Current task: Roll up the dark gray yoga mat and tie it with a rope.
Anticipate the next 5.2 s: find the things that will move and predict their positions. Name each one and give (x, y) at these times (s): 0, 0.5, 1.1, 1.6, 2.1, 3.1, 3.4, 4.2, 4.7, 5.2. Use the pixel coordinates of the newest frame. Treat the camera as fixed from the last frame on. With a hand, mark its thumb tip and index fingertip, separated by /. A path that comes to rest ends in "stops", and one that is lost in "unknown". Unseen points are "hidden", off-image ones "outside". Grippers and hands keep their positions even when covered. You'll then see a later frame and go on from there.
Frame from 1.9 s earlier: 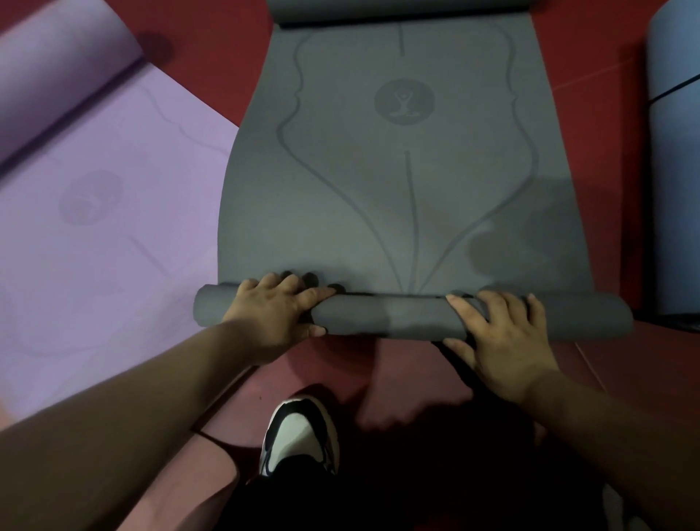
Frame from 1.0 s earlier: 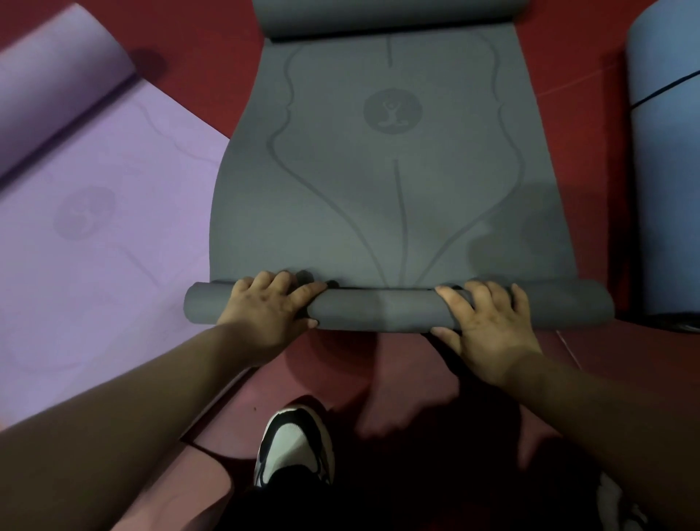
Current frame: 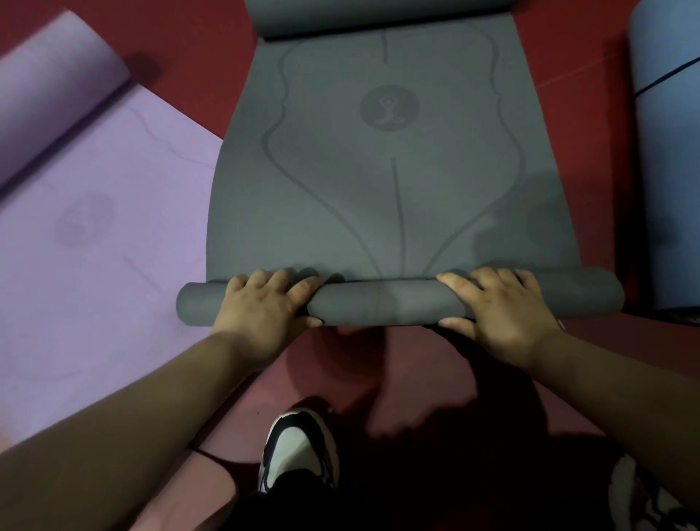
dark gray yoga mat: (392, 181) (402, 232) (405, 241) (405, 236) (404, 231) (400, 217) (401, 210) (399, 200) (400, 197) (398, 193)
left hand: (318, 320)/(311, 278) (316, 395)/(311, 354) (318, 406)/(321, 359) (321, 400)/(326, 353) (323, 393)/(331, 346) (323, 378)/(322, 331) (322, 365)/(322, 321) (322, 351)/(324, 310) (330, 353)/(327, 305) (326, 338)/(329, 297)
right hand: (441, 318)/(447, 280) (452, 399)/(446, 344) (445, 409)/(455, 365) (444, 396)/(451, 353) (441, 393)/(445, 349) (434, 370)/(449, 331) (437, 375)/(454, 329) (437, 353)/(457, 312) (436, 332)/(452, 293) (443, 337)/(458, 299)

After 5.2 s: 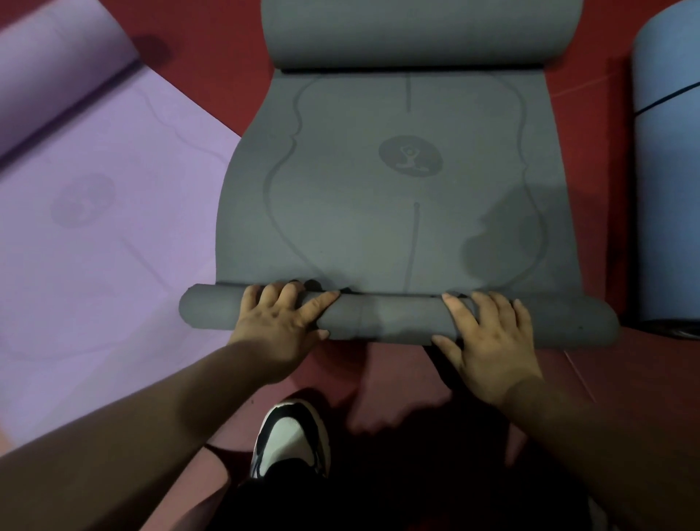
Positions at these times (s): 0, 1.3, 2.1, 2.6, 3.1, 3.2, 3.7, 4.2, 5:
dark gray yoga mat: (405, 193) (402, 181) (403, 197) (410, 228) (408, 226) (409, 224) (410, 218) (411, 216) (409, 208)
left hand: (326, 330)/(330, 291) (337, 315)/(340, 254) (335, 336)/(336, 281) (341, 391)/(345, 333) (337, 391)/(337, 334) (336, 402)/(338, 338) (340, 369)/(343, 312) (336, 371)/(334, 316) (338, 345)/(340, 289)
right hand: (440, 336)/(456, 300) (436, 310)/(445, 269) (445, 333)/(439, 284) (450, 394)/(441, 330) (427, 385)/(434, 334) (426, 381)/(433, 331) (423, 383)/(430, 325) (421, 360)/(426, 310) (417, 342)/(422, 291)

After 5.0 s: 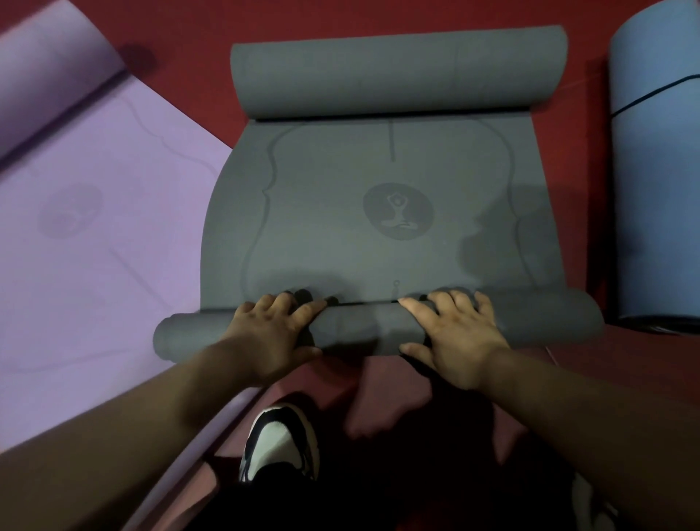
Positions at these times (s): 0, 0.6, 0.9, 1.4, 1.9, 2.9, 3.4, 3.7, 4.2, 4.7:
dark gray yoga mat: (390, 212) (387, 207) (388, 203) (389, 200) (387, 195) (386, 184) (386, 181) (387, 178) (400, 213) (404, 251)
left hand: (322, 349)/(325, 293) (323, 339)/(320, 295) (320, 335)/(321, 285) (320, 323)/(323, 271) (321, 334)/(320, 275) (322, 311)/(313, 249) (321, 309)/(303, 243) (316, 301)/(305, 235) (314, 334)/(307, 275) (322, 386)/(310, 329)
right hand: (400, 343)/(406, 293) (401, 346)/(409, 299) (401, 324)/(405, 279) (402, 328)/(410, 285) (400, 313)/(405, 269) (390, 305)/(394, 255) (385, 288)/(390, 237) (385, 287)/(390, 236) (398, 334)/(402, 277) (412, 386)/(405, 316)

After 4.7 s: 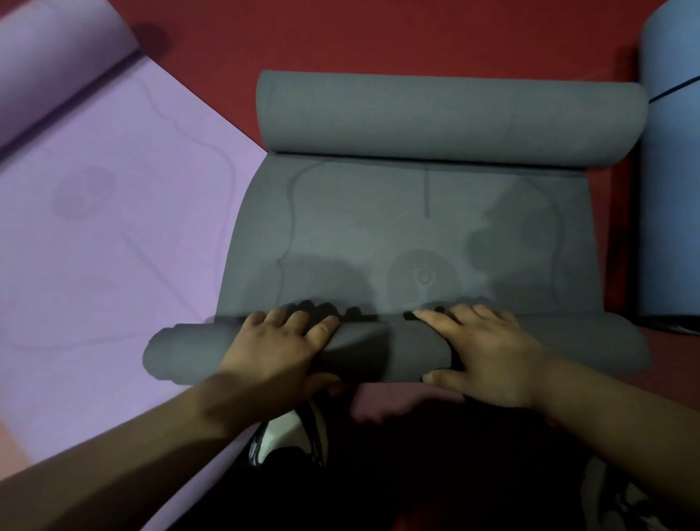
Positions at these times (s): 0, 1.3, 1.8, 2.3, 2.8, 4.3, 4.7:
dark gray yoga mat: (421, 241) (419, 224) (418, 219) (418, 216) (418, 207) (416, 187) (413, 184)
left hand: (335, 375)/(323, 317) (334, 343)/(334, 286) (332, 338)/(327, 285) (343, 341)/(336, 280) (335, 310)/(333, 259) (339, 272)/(335, 217) (341, 269)/(338, 209)
right hand: (426, 378)/(419, 307) (401, 342)/(408, 293) (404, 343)/(414, 292) (406, 316)/(412, 268) (400, 314)/(416, 269) (411, 276)/(421, 222) (412, 273)/(420, 221)

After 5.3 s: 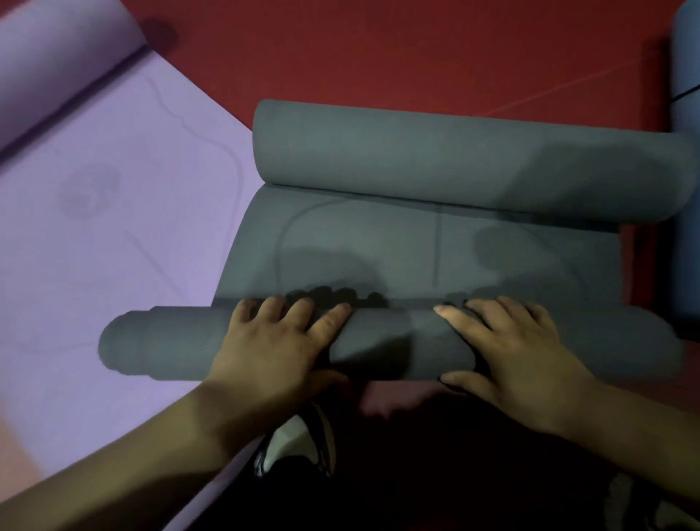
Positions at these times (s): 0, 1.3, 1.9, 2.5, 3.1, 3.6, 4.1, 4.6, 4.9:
dark gray yoga mat: (424, 254) (429, 257) (427, 250) (429, 240) (428, 231) (427, 227) (425, 223) (424, 213) (422, 221)
left hand: (342, 373)/(334, 303) (336, 367)/(332, 307) (348, 363)/(346, 297) (347, 329)/(349, 264) (350, 323)/(347, 261) (345, 314)/(336, 259) (342, 291)/(337, 234) (347, 291)/(349, 221) (342, 301)/(351, 230)
right hand: (444, 374)/(444, 310) (411, 359)/(418, 301) (409, 356)/(417, 299) (412, 333)/(426, 275) (412, 332)/(424, 277) (414, 299)/(420, 242) (419, 298)/(427, 245) (425, 293)/(423, 217) (430, 303)/(427, 230)

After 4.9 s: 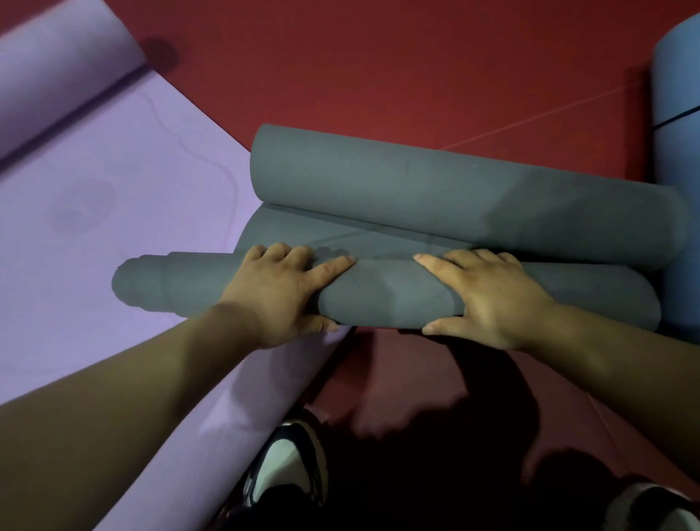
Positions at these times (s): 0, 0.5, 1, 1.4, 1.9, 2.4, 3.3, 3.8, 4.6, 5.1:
dark gray yoga mat: (416, 243) (424, 310) (418, 307) (418, 285) (418, 281) (418, 270) (417, 253) (417, 249) (409, 304) (408, 296)
left hand: (336, 322)/(345, 251) (343, 422)/(345, 333) (339, 415)/(335, 332) (358, 395)/(343, 333) (356, 357)/(340, 301) (361, 377)/(352, 303) (361, 347)/(363, 268) (358, 347)/(362, 258) (361, 414)/(371, 309) (351, 397)/(361, 306)
right hand: (424, 326)/(421, 252) (457, 416)/(421, 329) (414, 370)/(424, 311) (413, 329)/(427, 263) (419, 311)/(442, 259) (413, 287)/(439, 235) (408, 296)/(415, 245) (421, 340)/(417, 256) (449, 403)/(421, 315) (410, 311)/(424, 255)

